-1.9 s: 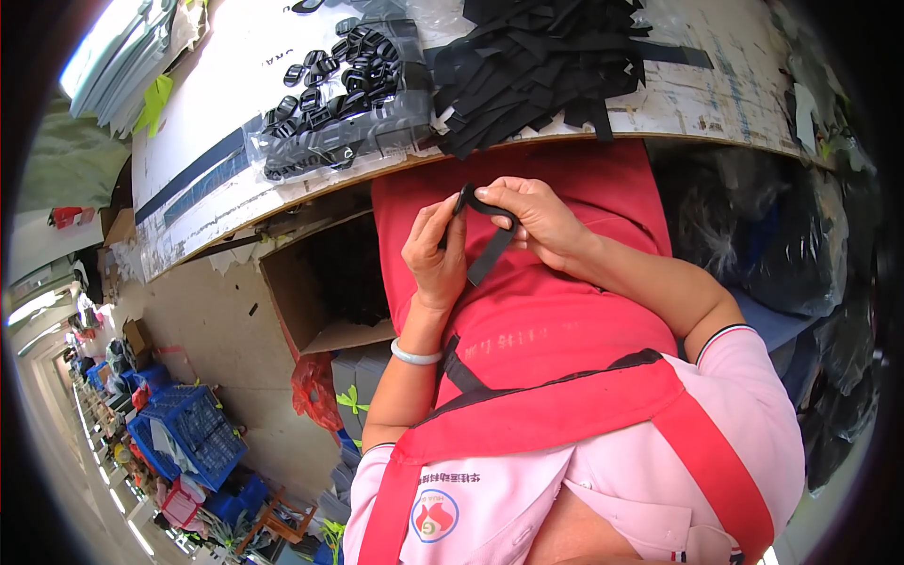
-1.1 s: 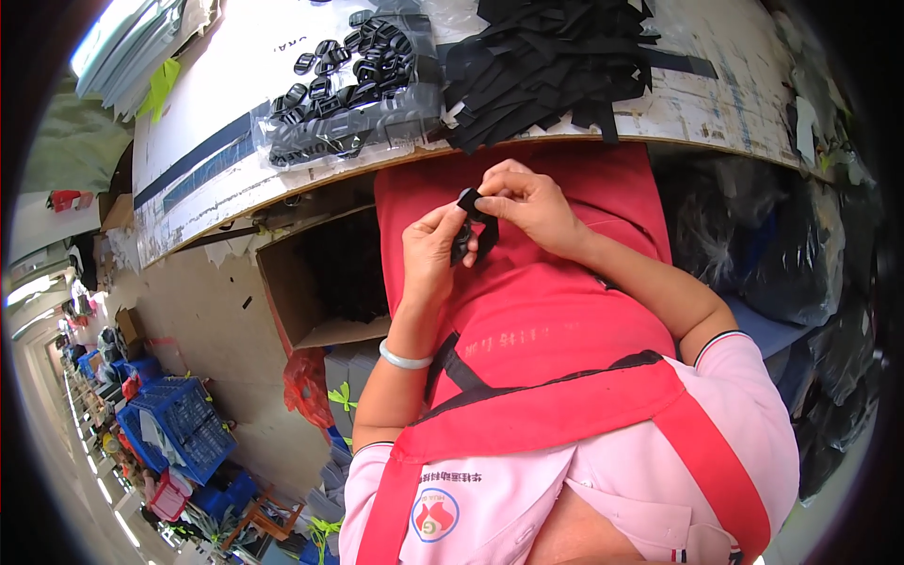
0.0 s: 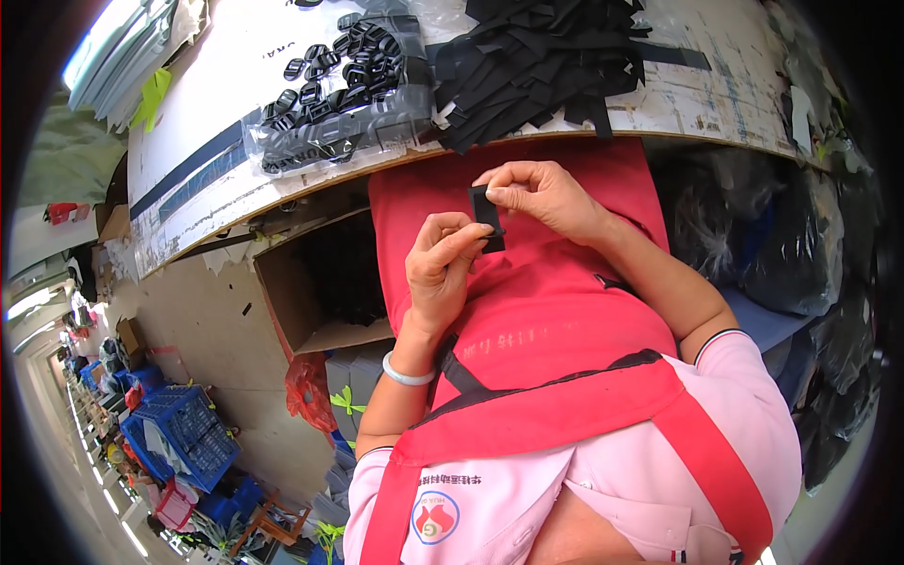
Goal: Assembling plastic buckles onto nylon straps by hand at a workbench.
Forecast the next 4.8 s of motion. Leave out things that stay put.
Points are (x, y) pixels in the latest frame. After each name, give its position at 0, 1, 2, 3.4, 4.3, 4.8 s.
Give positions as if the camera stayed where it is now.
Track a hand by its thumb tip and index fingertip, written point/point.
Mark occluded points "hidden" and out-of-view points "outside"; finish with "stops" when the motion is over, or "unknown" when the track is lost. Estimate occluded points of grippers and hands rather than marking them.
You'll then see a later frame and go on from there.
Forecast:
black plastic buckle: hidden (466, 232) (467, 222) (459, 215) (466, 205) (473, 210)
left hand: (480, 241)/(489, 230) (475, 235)/(462, 200) (467, 225)/(487, 212) (471, 219)/(468, 210) (467, 210)/(467, 209) (475, 219)/(472, 209)
right hand: (491, 192)/(487, 195) (473, 201)/(472, 200) (446, 50)/(439, 52) (480, 210)/(481, 208) (493, 203)/(500, 208) (492, 213)/(500, 224)

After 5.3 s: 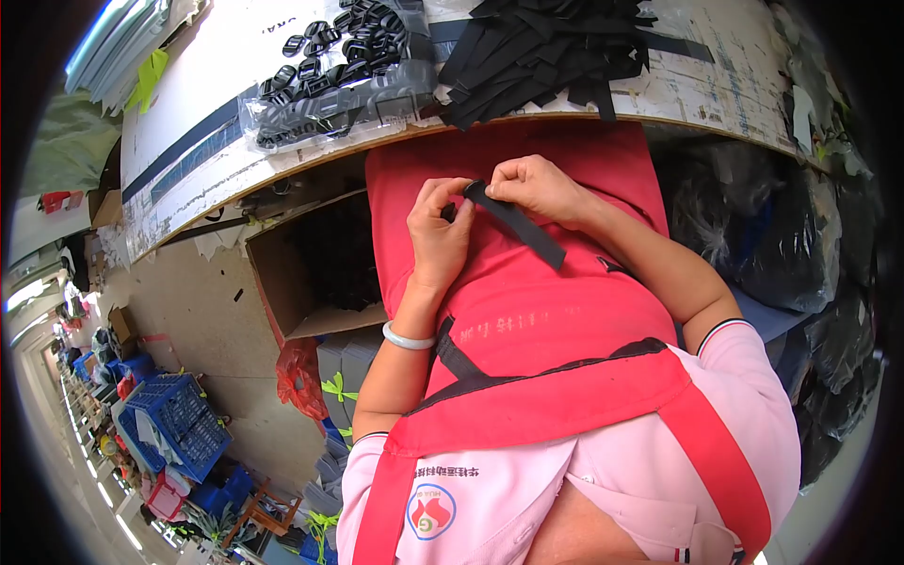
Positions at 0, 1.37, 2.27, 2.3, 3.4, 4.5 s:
black nylon strap: (517, 223) (488, 184) (485, 215) (485, 216) hidden hidden
left hand: (470, 201)/(469, 186) (466, 182)/(471, 176) (476, 212)/(477, 200) (477, 215)/(479, 203) (429, 206)/(476, 215) (472, 217)/(488, 226)
right hand: (487, 192)/(495, 201) (488, 167)/(484, 169) (489, 188)/(488, 195) (489, 192)/(489, 200) (458, 218)/(457, 213) (516, 82)/(515, 76)

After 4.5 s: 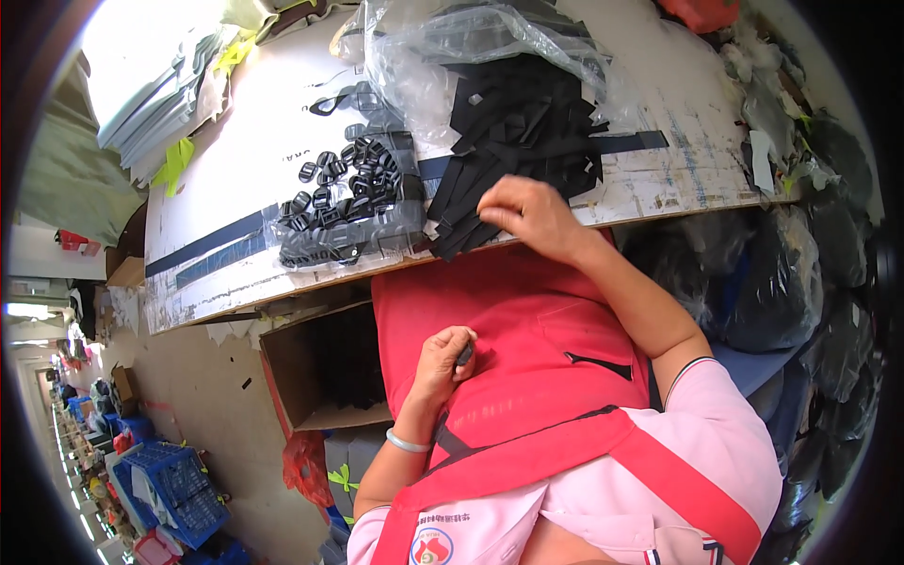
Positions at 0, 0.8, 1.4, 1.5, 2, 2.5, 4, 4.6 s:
black nylon strap: hidden (487, 252) (490, 325) (492, 326) (488, 331) (494, 325) (454, 300) (467, 309)
black plastic buckle: (465, 350) (438, 318) (442, 296) (445, 298) (453, 305) (453, 304) (453, 296) (462, 291)
left hand: (461, 329)/(475, 336) (426, 317)/(434, 311) (442, 306)/(445, 301) (446, 310)/(446, 303) (449, 319)/(445, 310) (435, 305)/(451, 298) (452, 315)/(448, 303) (466, 331)/(464, 322)
right hand: (490, 215)/(490, 208) (475, 211)/(472, 208) (469, 293)/(461, 288) (465, 302)/(461, 300) (462, 303)/(464, 311) (462, 295)/(455, 298) (468, 296)/(460, 288) (472, 287)/(471, 285)

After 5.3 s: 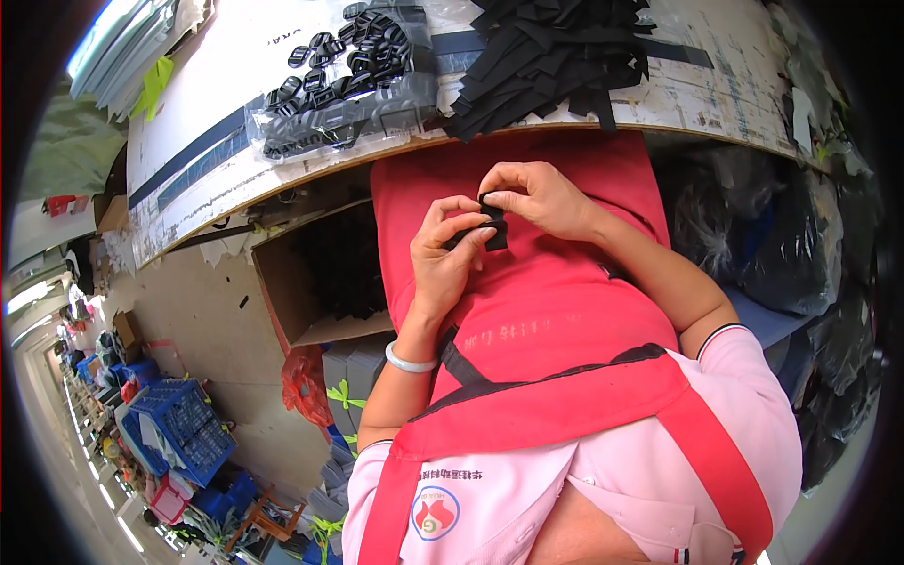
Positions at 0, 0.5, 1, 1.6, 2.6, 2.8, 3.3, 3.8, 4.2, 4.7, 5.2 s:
black nylon strap: (494, 229) (385, 218) hidden hidden hidden hidden hidden hidden hidden hidden hidden
black nylon strap: hidden hidden hidden (508, 211) (482, 205) (482, 204) (482, 207) (482, 200) (481, 192) (505, 216) (506, 216)
black plastic buckle: (489, 206) (381, 251) hidden hidden hidden hidden hidden hidden hidden hidden hidden
black plastic buckle: hidden hidden (484, 222) (462, 201) (462, 201) (465, 199) (464, 201) (465, 198) stops
left hand: (487, 231)/(486, 219) (469, 230)/(477, 212) (489, 228)/(486, 225) (467, 216)/(472, 207) (466, 215)/(463, 204) (464, 216)/(462, 205) (466, 215)/(463, 205) (468, 214)/(466, 208) (468, 213)/(466, 202) (467, 211)/(465, 204) (462, 198)/(471, 186)
right hand: (491, 198)/(486, 197) (412, 218)/(385, 173) (480, 144)/(476, 131) (482, 173)/(477, 155) (476, 189)/(467, 177) (475, 184)/(468, 174) (475, 191)/(468, 182) (477, 182)/(469, 174) (479, 171)/(470, 165) (481, 185)/(472, 188) (482, 193)/(473, 180)

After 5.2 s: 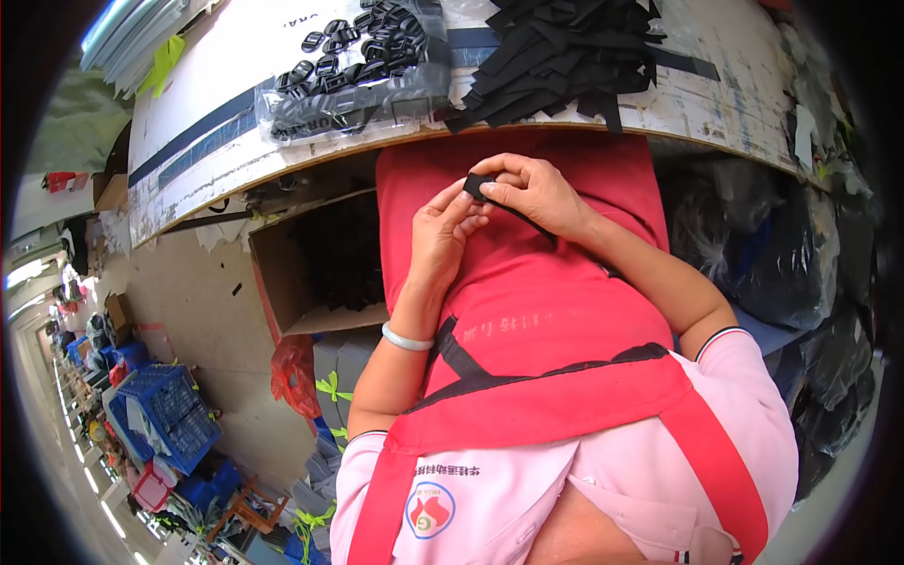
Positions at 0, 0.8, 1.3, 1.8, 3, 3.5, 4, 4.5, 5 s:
black nylon strap: (508, 210) (493, 205) (485, 212) (492, 221) hidden hidden hidden hidden hidden
handful of black plastic buckles: hidden hidden hidden hidden hidden hidden hidden (324, 37) (315, 56)
clear printed plastic bag of buckles: (357, 68) (357, 68) (357, 68) (357, 68) (367, 61) (350, 40) (366, 62) (355, 65) (355, 65)
left hand: (465, 191)/(475, 179) (478, 197)/(477, 181) (481, 215)/(481, 203) (484, 217)/(483, 205) (359, 1)/outside outside (428, 9)/outside (326, 13)/(330, 20) (291, 36)/(311, 29)
right hand: (487, 185)/(478, 173) (491, 188)/(500, 198) (495, 190)/(493, 197) (491, 180)/(489, 186) (477, 200)/(472, 203) (473, 192)/(471, 196) (479, 189)/(476, 191) stops

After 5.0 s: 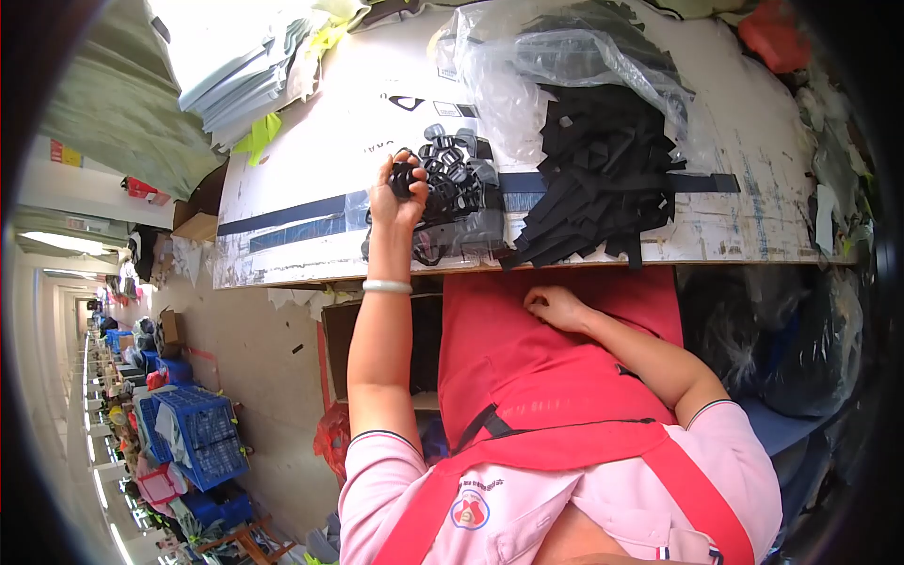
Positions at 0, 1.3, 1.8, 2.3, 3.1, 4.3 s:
black nylon strap: hidden hidden (517, 273) (557, 342) (533, 300) (531, 325)
black plastic buckle: hidden (505, 305) (515, 309) (521, 300) (520, 294) hidden
handful of black plastic buckles: (403, 179) (503, 339) (505, 346) (499, 326) (508, 334) (508, 356)
left hand: (383, 156)/(400, 155) (505, 306)/(517, 311) (508, 309)/(518, 316) (520, 313)/(522, 305) (518, 302)/(524, 301) (535, 348)/(539, 335)
right hand: (530, 307)/(526, 305) (552, 280)/(554, 275) (535, 275)/(532, 267) (536, 307)/(536, 318) (541, 302)/(539, 297) (539, 304)/(538, 309)

